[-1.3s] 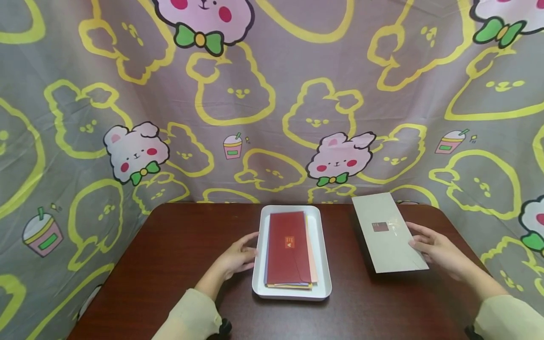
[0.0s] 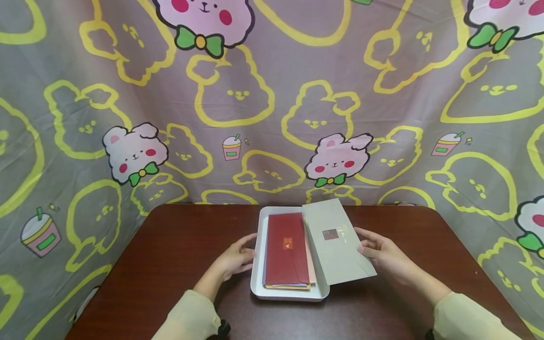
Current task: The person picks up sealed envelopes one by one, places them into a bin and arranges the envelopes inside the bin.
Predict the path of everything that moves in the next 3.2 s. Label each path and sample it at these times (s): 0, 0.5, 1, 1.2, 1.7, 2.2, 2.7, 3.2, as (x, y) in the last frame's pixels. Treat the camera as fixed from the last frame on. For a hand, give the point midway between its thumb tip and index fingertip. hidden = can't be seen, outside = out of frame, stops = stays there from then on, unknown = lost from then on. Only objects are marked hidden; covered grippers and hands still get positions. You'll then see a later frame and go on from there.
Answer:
pale gray-green envelope: (337, 240) (324, 239) (311, 240) (308, 241) (298, 244) (290, 246) (290, 247) (286, 249)
right hand: (356, 239) (342, 239) (328, 241) (323, 242) (313, 243) (305, 247) (305, 249) (313, 255)

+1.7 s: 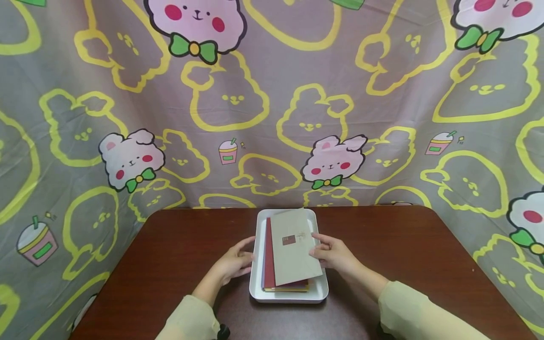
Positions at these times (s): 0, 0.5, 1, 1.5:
pale gray-green envelope: (295, 246) (288, 248) (287, 249) (284, 251)
right hand: (310, 244) (302, 248) (303, 251) (311, 256)

